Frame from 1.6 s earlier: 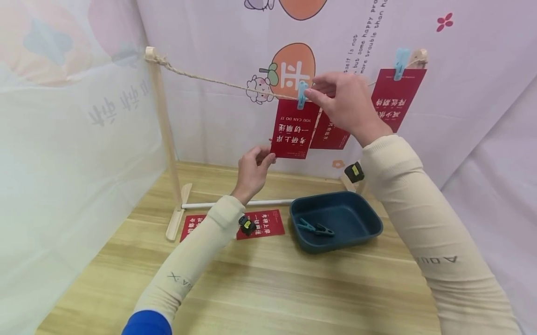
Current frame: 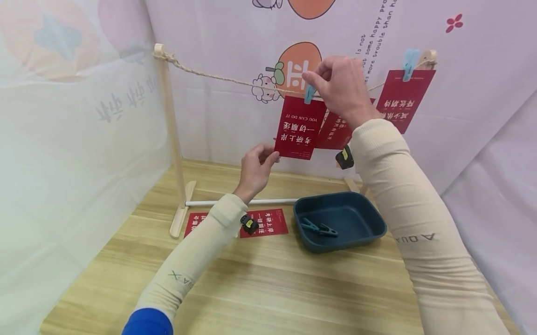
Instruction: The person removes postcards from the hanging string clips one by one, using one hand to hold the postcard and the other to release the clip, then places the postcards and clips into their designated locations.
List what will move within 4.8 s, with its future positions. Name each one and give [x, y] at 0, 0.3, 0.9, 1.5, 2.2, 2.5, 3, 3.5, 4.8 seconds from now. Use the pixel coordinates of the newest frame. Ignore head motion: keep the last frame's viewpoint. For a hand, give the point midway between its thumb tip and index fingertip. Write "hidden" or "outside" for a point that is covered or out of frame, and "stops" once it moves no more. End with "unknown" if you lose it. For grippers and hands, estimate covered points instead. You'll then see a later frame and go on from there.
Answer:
red postcard with "YOU CAN DO IT" text: [300, 128] [300, 128] [298, 129] [286, 130] [277, 130] [275, 132] [270, 135] [261, 137] [233, 148]
light blue clothespin: [310, 92] [311, 88] [314, 85] [312, 106] [321, 136] [325, 145] [329, 158] [335, 173] [342, 194]
left hand: [284, 151] [284, 153] [282, 153] [274, 154] [266, 155] [263, 156] [259, 159] [250, 161] [223, 169]
right hand: [314, 77] [315, 69] [316, 70] [313, 100] [321, 132] [326, 143] [328, 157] [333, 172] [340, 192]

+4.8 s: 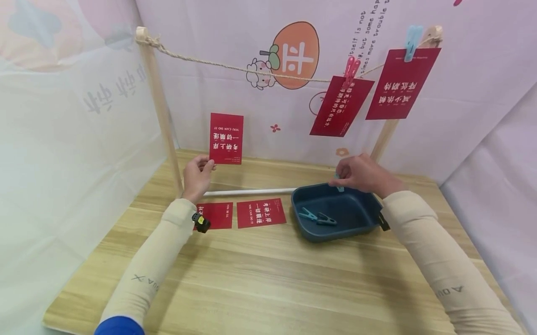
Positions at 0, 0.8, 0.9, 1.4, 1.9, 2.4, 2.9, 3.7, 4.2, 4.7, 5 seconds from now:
red postcard with "YOU CAN DO IT" text: [227, 139] [220, 150] [218, 152] [218, 159] [215, 166] [213, 172] [211, 174] [215, 177] stops
light blue clothespin: [340, 184] [346, 208] [346, 212] [346, 220] [345, 222] [341, 222] stops
left hand: [218, 160] [213, 167] [213, 167] [212, 173] [210, 178] [210, 181] [208, 186] [213, 183] [224, 173] [238, 165] [244, 162]
right hand: [338, 182] [341, 207] [341, 211] [342, 219] [340, 221] [337, 221] [337, 222] [332, 202] [335, 187] [339, 179] [340, 173]

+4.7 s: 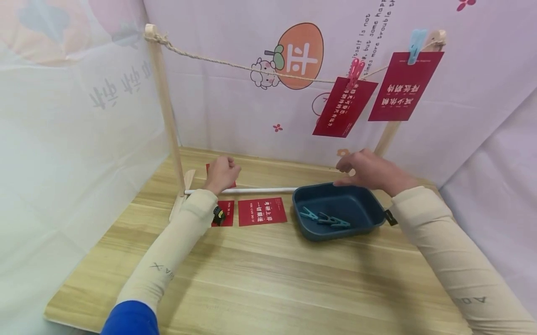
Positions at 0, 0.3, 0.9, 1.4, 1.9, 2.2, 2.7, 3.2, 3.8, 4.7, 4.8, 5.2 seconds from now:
left hand: [241, 163] [247, 161] [260, 158] [276, 153] [291, 147] [298, 142] [311, 137] [319, 133] stops
right hand: [340, 179] [342, 173] [345, 161] [351, 143] [358, 120] [361, 106] [366, 87] [369, 70] [368, 61] [365, 61] [366, 60] [368, 50]

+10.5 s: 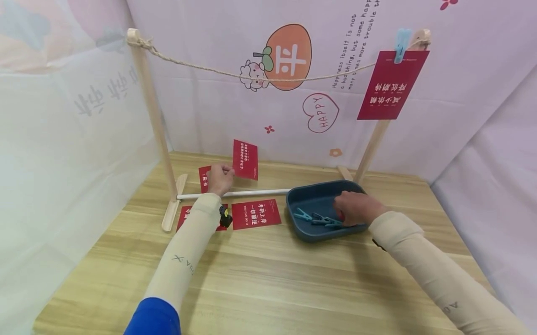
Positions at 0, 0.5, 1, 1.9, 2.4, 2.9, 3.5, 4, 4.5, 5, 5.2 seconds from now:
red postcard with two long text lines: [245, 159] [245, 165] [245, 171] [246, 174] stops
pink-red clothespin: [342, 215] [343, 221] [345, 223] stops
left hand: [239, 170] [240, 174] [239, 178] [239, 184] [235, 181] [246, 175] [272, 162] [300, 154] [316, 145] [334, 137] [339, 136]
right hand: [348, 222] [348, 223] [349, 222] [349, 223] [343, 196] [345, 184] [348, 164] [360, 134] [382, 105] [404, 65] [408, 56]

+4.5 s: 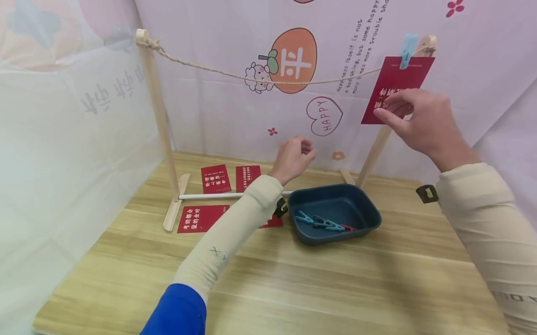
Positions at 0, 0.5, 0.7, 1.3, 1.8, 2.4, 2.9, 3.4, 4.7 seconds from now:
red postcard with "减少依赖 降低期待" text: [398, 87] [398, 87] [398, 87] [398, 87] [396, 91] [399, 91] [399, 94] [396, 95] [388, 104]
left hand: [320, 148] [338, 140] [343, 139] [356, 128] [362, 123] [372, 124] [375, 125] [372, 125] [364, 131]
right hand: [386, 110] [410, 71] [414, 62] [423, 43] [420, 41] [412, 39] [408, 42] [409, 42] [410, 31]

